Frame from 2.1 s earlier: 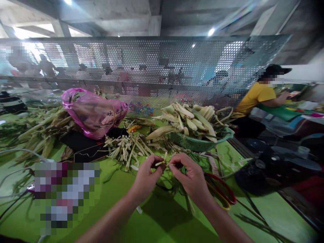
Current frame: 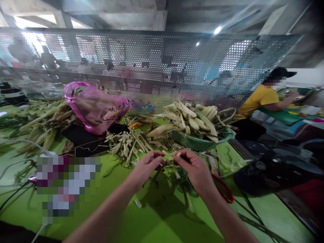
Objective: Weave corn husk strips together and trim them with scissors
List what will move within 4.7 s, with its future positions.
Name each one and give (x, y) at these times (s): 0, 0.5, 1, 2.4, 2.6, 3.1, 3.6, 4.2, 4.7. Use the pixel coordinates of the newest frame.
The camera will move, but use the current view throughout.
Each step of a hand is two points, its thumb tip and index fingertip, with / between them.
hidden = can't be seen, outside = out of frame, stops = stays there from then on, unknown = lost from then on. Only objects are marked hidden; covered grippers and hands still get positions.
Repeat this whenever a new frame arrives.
woven corn husk piece: (169, 162) (172, 160) (171, 163) (162, 159) (167, 162) (166, 166) (159, 162) (159, 162) hidden
left hand: (165, 159)/(166, 159) (169, 170)/(168, 169) (172, 170)/(169, 167) (161, 157)/(161, 159) (167, 162)/(165, 163) (167, 172)/(165, 172) (131, 148)/(130, 149) (132, 145)/(132, 147) (136, 145)/(137, 143)
right hand: (175, 156)/(175, 157) (177, 154)/(177, 155) (174, 156)/(174, 157) (165, 163)/(165, 163) (168, 161)/(168, 158) (165, 163)/(166, 165) (169, 160)/(169, 154) (169, 156)/(167, 155) (157, 149)/(156, 151)

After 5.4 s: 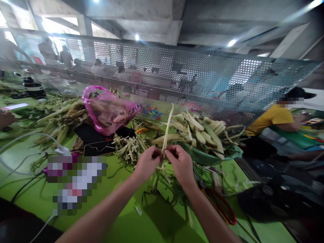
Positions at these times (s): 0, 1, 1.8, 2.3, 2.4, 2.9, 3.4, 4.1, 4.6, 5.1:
long pale corn husk strip: (167, 135) (160, 149) (158, 147) (151, 149) (152, 146) (154, 149) (157, 164) (157, 162) (156, 165) (154, 165)
scissors with red and yellow handles: (219, 204) (219, 204) (219, 204) (219, 204) (219, 204) (219, 204) (219, 204) (218, 205) (190, 195) (212, 202)
left hand: (163, 156)/(161, 157) (165, 158)/(161, 161) (163, 160)/(161, 160) (159, 158)/(160, 155) (159, 156)/(159, 156) (163, 160)/(162, 166) (167, 165)/(167, 171) (166, 162)/(168, 168) (169, 167)/(170, 173) (169, 170)/(172, 176)
right hand: (166, 150)/(167, 152) (165, 160)/(165, 165) (162, 163)/(164, 159) (161, 163)/(162, 158) (161, 163)/(162, 160) (170, 162)/(168, 159) (198, 174)/(194, 168) (212, 202)/(210, 186) (181, 196)/(180, 184) (208, 201)/(209, 190)

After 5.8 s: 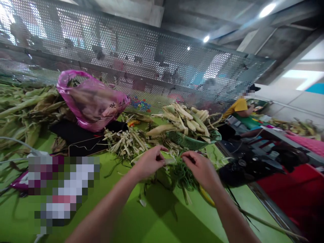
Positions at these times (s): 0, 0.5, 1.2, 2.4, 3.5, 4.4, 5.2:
long pale corn husk strip: (154, 159) (163, 156) (160, 139) (167, 141) (170, 142) (169, 140) (167, 142)
left hand: (166, 162)/(169, 153) (161, 154)/(165, 144) (167, 156)/(167, 159) (175, 158)/(169, 160) (175, 161)/(170, 162) (173, 160)/(170, 162) (170, 161)/(167, 162)
right hand: (183, 158)/(180, 158) (171, 158)/(172, 160) (170, 161)/(169, 159) (172, 162)/(174, 162) (174, 162)/(175, 164) (175, 160)/(174, 163) (175, 162)/(172, 161)

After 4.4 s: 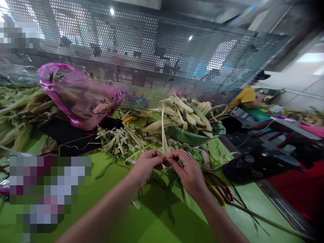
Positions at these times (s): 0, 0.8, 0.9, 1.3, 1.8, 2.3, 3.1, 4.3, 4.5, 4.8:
long pale corn husk strip: (164, 136) (161, 138) (161, 138) (166, 139) (162, 139) (165, 139) (160, 140) (168, 142) (163, 143) (161, 143)

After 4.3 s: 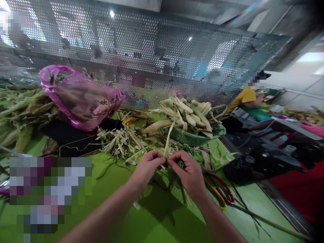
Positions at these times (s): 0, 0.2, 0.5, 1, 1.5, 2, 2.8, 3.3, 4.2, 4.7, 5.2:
long pale corn husk strip: (168, 143) (163, 144) (160, 143) (165, 145) (165, 145) (174, 154) (165, 152) (160, 151) (158, 140) (159, 138) (166, 142)
scissors with red and yellow handles: (218, 188) (218, 188) (218, 188) (218, 188) (218, 188) (218, 188) hidden hidden (210, 184) (219, 182) (203, 181)
right hand: (170, 159)/(170, 162) (170, 160)/(169, 160) (169, 161)/(167, 160) (170, 159)/(171, 160) (169, 159)/(169, 160) (170, 159)/(171, 160) (118, 179)/(118, 170) (57, 218)/(53, 217) (218, 189)/(213, 179) (215, 187)/(213, 169) unknown

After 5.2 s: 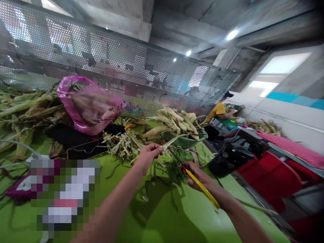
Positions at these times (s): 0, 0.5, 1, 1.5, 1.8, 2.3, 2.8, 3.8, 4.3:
woven corn husk piece: hidden hidden hidden hidden hidden (160, 155) (168, 152) (172, 154) (170, 154)
long pale corn husk strip: (170, 142) (172, 147) (160, 149) (163, 149) (162, 148) hidden hidden hidden hidden
scissors with red and yellow handles: (196, 173) (184, 172) (193, 171) (202, 173) stops
left hand: (164, 148)/(162, 152) (168, 150)/(165, 155) (163, 147)/(160, 151) (165, 149)/(163, 152) (163, 148)/(162, 151) (157, 162)/(155, 162) (166, 158)/(163, 155) (175, 156)/(173, 154) (173, 154)/(171, 155)

